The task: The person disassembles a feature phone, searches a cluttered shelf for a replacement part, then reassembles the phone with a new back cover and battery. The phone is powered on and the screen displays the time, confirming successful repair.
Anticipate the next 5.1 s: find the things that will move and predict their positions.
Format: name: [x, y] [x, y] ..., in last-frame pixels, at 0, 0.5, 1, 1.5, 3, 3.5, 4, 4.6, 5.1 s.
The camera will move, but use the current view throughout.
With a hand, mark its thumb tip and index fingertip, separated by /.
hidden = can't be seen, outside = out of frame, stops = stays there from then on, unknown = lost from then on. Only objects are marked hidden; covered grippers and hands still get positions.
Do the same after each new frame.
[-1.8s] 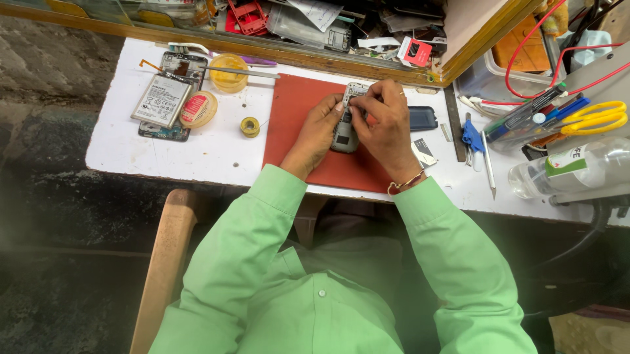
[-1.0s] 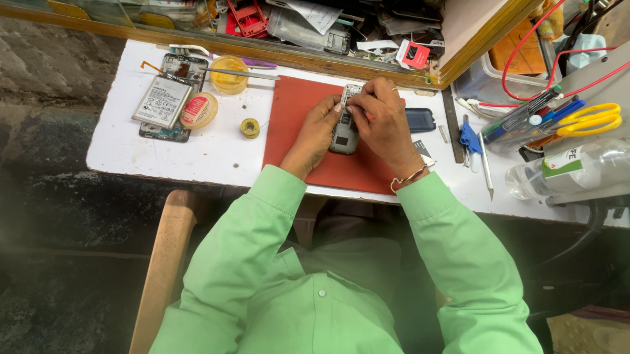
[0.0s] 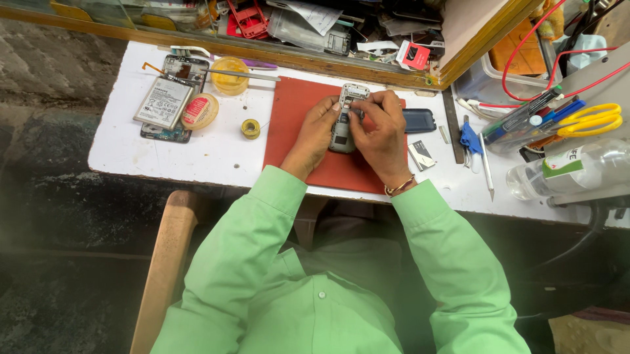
left hand: [338, 104]/[350, 102] [346, 109]/[352, 107] [345, 106]/[350, 107] [343, 104]/[348, 107] [352, 114]/[360, 109] stops
right hand: [352, 113]/[355, 104] [357, 110]/[362, 90] [354, 110]/[359, 89] [353, 109]/[356, 87] [364, 109]/[371, 95] [364, 108]/[371, 92] [363, 106]/[371, 89] [363, 105]/[370, 88] [361, 106]/[365, 87]

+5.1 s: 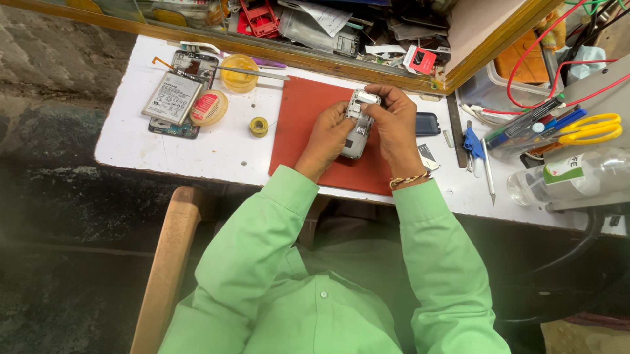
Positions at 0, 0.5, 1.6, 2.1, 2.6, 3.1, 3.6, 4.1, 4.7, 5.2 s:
left hand: [356, 118]/[363, 109] [353, 116]/[362, 103] [353, 108]/[359, 109] [354, 117]/[362, 101] [354, 116]/[360, 99] [355, 115]/[360, 100] [353, 116]/[358, 100] stops
right hand: [363, 107]/[367, 89] [375, 105]/[370, 86] [366, 109]/[368, 88] [371, 105]/[373, 84] [369, 103]/[375, 80] [374, 104]/[374, 78] [371, 103]/[372, 79] [369, 103]/[371, 79] [366, 106]/[370, 88] [361, 106]/[357, 97]

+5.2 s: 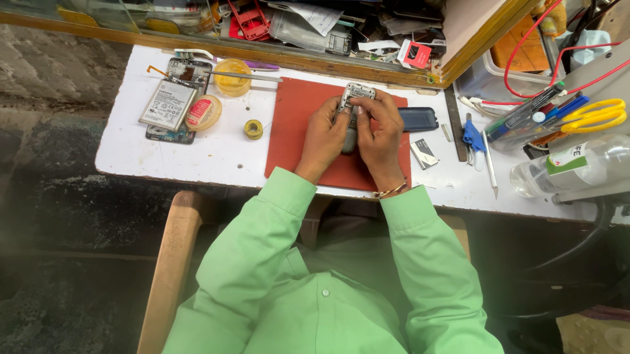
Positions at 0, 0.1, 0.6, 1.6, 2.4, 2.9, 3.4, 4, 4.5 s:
right hand: [360, 107]/[355, 98] [360, 107]/[355, 98] [361, 108]/[356, 100] [359, 107]/[354, 101] [358, 109]/[353, 102] [359, 109]/[354, 100] [367, 105]/[367, 99] stops

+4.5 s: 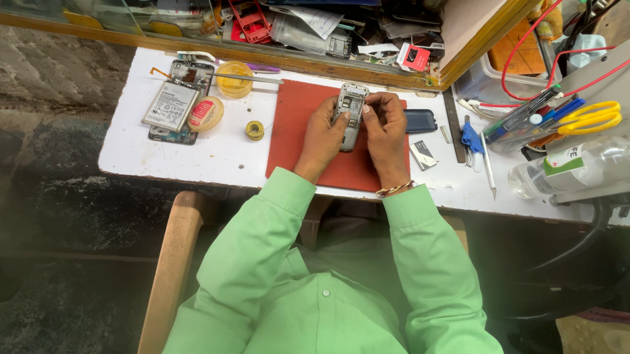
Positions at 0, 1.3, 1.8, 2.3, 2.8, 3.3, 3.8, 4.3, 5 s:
small black and white phone battery: [422, 155] [423, 151] [405, 142] [371, 139] [388, 129] [372, 125] [351, 113] stops
left hand: [347, 113]/[349, 101] [334, 102]/[343, 94] [331, 102]/[342, 94] [330, 101]/[342, 93] [330, 101]/[343, 94] [331, 102]/[344, 95] [332, 102]/[344, 96] [334, 103]/[345, 99] [343, 106]/[350, 102]
right hand: [365, 106]/[367, 102] [416, 162]/[433, 142] [395, 151]/[400, 139] [367, 147]/[374, 131] [397, 132]/[385, 114] [373, 133]/[387, 124] [349, 133]/[361, 112] [343, 132]/[355, 113] [346, 127]/[361, 111]

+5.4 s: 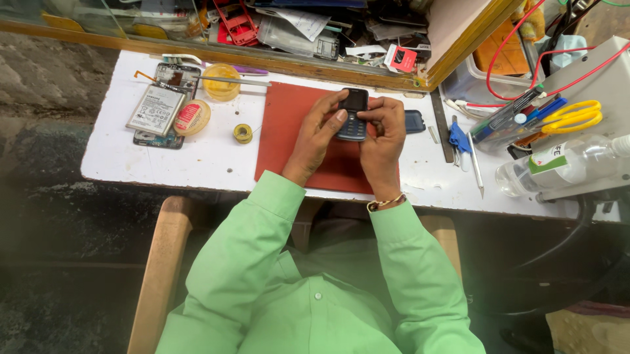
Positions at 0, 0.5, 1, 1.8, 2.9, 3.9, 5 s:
black feature phone: [351, 115] [341, 103] [346, 103] [351, 100] [346, 100] stops
small yellow wire spool: [242, 134] [242, 134] [242, 134] [242, 134] [237, 117] stops
left hand: [343, 115]/[346, 92] [343, 116]/[324, 76] [324, 102]/[323, 88] [325, 158]/[314, 156] [245, 122]/[239, 105] [322, 162]/[313, 161] [269, 98]/[261, 80]
right hand: [356, 120]/[361, 113] [358, 120]/[345, 107] [353, 117]/[348, 105] [356, 115]/[352, 102] [352, 113]/[349, 102] stops

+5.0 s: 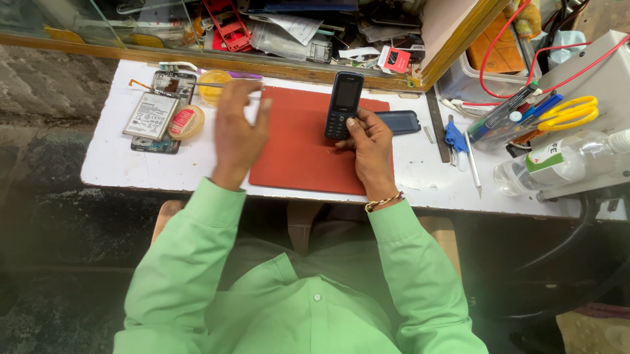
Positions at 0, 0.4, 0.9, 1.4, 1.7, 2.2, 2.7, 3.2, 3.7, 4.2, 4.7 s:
black feature phone: [344, 106] [344, 107] [341, 107] [329, 117] [331, 118] [334, 118] [331, 119] [345, 110] stops
left hand: [268, 104]/[260, 87] [337, 111]/[338, 94] [335, 110]/[336, 97] [325, 92]/[328, 83] [320, 94]/[329, 86] [320, 94]/[335, 85] [333, 93]/[334, 88] [334, 96]/[344, 91] [335, 96]/[344, 93] [334, 97]/[340, 92] [337, 93]/[341, 89]
right hand: [350, 119]/[346, 109] [350, 120]/[346, 110] [349, 122]/[345, 109] [336, 131]/[337, 117] [336, 133]/[338, 119] [339, 133]/[340, 119] [339, 134]/[340, 119] [358, 121]/[351, 112] [361, 119]/[352, 112] [360, 120]/[352, 113] [353, 126]/[355, 110]

